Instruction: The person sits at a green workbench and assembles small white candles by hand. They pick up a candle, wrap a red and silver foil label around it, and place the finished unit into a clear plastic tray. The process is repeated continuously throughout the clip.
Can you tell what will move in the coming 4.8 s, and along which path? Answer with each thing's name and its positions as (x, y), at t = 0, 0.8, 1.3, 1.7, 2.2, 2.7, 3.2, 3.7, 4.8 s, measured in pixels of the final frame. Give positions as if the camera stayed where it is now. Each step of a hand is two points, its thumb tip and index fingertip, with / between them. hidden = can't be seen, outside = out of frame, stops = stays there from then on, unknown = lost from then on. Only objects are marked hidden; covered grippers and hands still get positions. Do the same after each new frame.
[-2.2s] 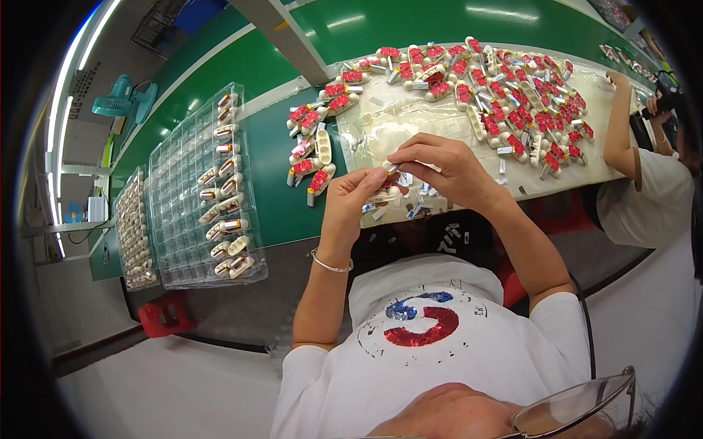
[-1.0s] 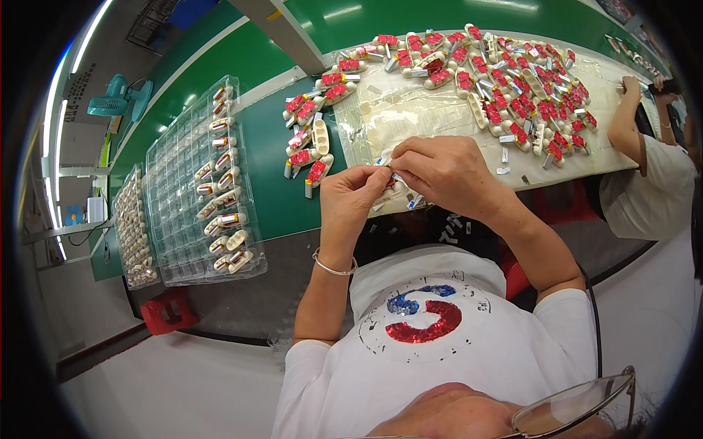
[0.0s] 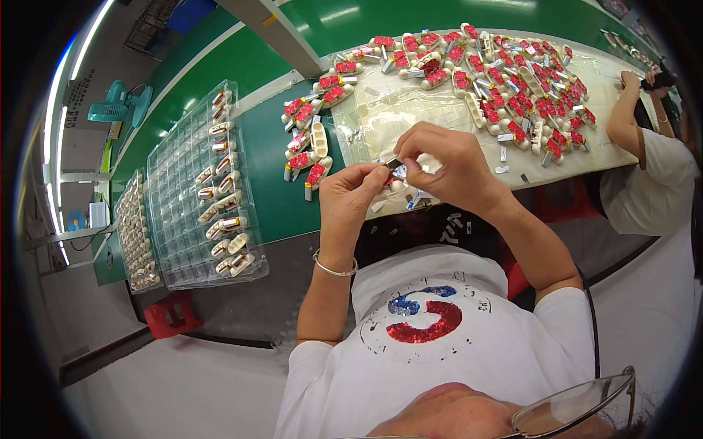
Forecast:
white candle with red and silver label: (393, 184) (385, 192) (398, 186) (382, 163) (377, 168) (380, 170) (378, 164) (379, 167) (372, 154)
left hand: (382, 169)/(388, 169) (379, 167)/(391, 172) (385, 168)/(395, 156) (390, 173)/(375, 146) (383, 178)/(377, 155) (387, 182)/(380, 158) (375, 177)/(364, 158) (367, 182)/(361, 159) (354, 165)/(353, 144)
right hand: (411, 160)/(414, 156) (402, 172)/(394, 155) (409, 162)/(400, 144) (404, 167)/(390, 141) (401, 176)/(400, 159) (403, 177)/(400, 164) (403, 173)/(395, 140) (394, 181)/(393, 148) (396, 158)/(407, 151)

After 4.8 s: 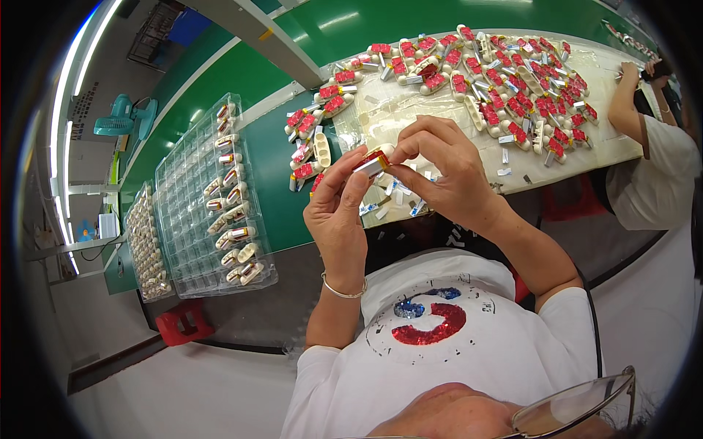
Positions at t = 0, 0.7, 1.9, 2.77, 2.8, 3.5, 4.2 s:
white candle with red and silver label: (371, 164) (379, 162) (379, 166) (379, 172) (377, 172) (245, 201) (213, 172)
left hand: (354, 175)/(353, 154) (371, 174)/(364, 154) (366, 173)/(364, 156) (380, 186)/(370, 163) (381, 186)/(371, 164) (259, 194)/(255, 187) (212, 172)/(213, 165)
right hand: (395, 167)/(405, 160) (399, 168)/(404, 169) (392, 162)/(382, 149) (392, 170)/(383, 156) (392, 170)/(382, 157) (429, 88)/(420, 66) (436, 120)/(432, 98)

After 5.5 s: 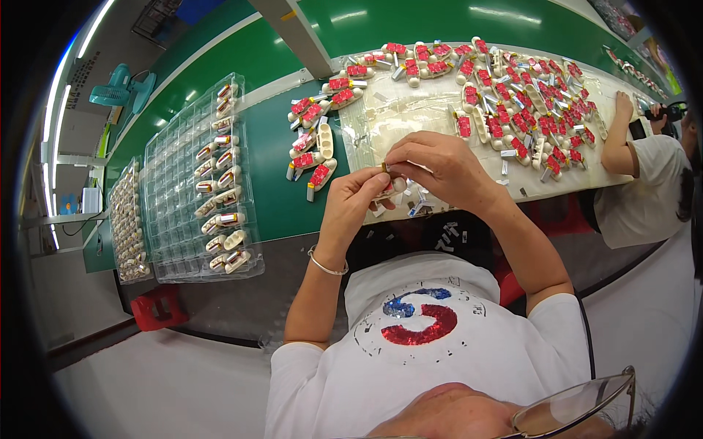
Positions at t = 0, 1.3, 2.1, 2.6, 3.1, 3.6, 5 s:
white candle with red and silver label: (390, 187) (397, 192) (386, 205) (392, 202) (407, 180) (399, 180) (382, 172)
left hand: (383, 176)/(396, 179) (390, 180)/(392, 179) (375, 176)/(401, 186) (379, 175)/(401, 185) (404, 187)/(402, 163) (377, 173)/(384, 153) (384, 182)/(376, 150)
right hand: (399, 170)/(397, 166) (405, 177)/(412, 173) (409, 185)/(401, 166) (404, 195)/(398, 167) (415, 165)/(410, 140) (412, 170)/(402, 139) (414, 184)/(396, 157)

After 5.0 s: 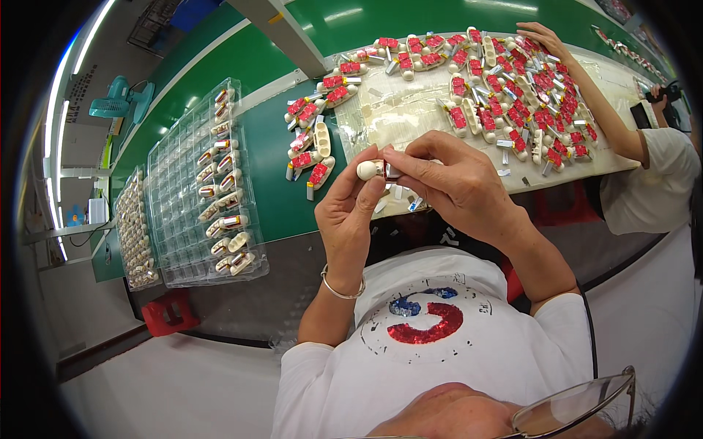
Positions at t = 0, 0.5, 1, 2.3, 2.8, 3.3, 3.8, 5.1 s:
white candle with red and silver label: (377, 170) (379, 169) (387, 164) (388, 166) (274, 164) (191, 150) (207, 143) (208, 139)
white candle with red and silver label: hidden hidden hidden hidden hidden hidden (426, 133) (392, 122)
white candle with red and silver label: (457, 117) (457, 117) (457, 117) (457, 117) (455, 117) (388, 131) (349, 123) (349, 123)
left hand: (379, 180)/(370, 148) (378, 177)/(371, 149) (368, 171)/(362, 150) (382, 176)/(376, 157) (293, 164)/(284, 147) (200, 151)/(194, 146) (196, 151)/(198, 142) (387, 129)/(373, 104)
right hand: (409, 182)/(389, 155) (413, 179)/(393, 155) (396, 189)/(392, 146) (396, 169)/(387, 147) (466, 132)/(465, 105) (417, 147)/(405, 122) (476, 138)/(472, 122) (416, 118)/(408, 108)

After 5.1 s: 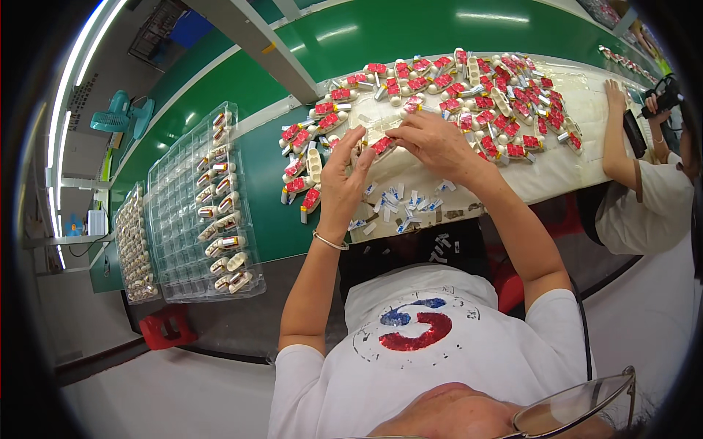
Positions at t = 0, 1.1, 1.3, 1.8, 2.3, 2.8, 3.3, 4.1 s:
white candle with red and silver label: (380, 147) (380, 200) stops
left hand: (375, 155)/(361, 130) (378, 181)/(386, 181) (378, 181)/(385, 181) (377, 182)/(381, 179) (378, 183)/(382, 181) (379, 182)/(382, 178) stops
right hand: (402, 142)/(394, 133) (398, 181)/(400, 179) (400, 182)/(405, 180) (396, 186)/(405, 181) (396, 184)/(403, 182) (398, 181)/(402, 179) stops

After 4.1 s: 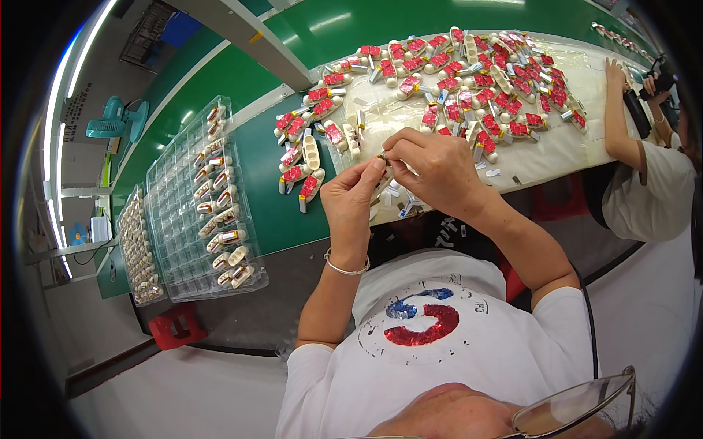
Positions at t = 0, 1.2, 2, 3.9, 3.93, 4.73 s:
white candle with red and silver label: (381, 183) (381, 178) (383, 185) (368, 159) (368, 159) (372, 163)
left hand: (380, 165)/(379, 158) (376, 157)/(377, 153) (369, 166)/(383, 160) (348, 168)/(354, 149) (348, 168)/(354, 150) (365, 172)/(360, 151)
right hand: (395, 160)/(399, 157) (394, 146)/(399, 143) (391, 165)/(383, 146) (386, 183)/(375, 140) (386, 183)/(374, 139) (392, 172)/(400, 160)

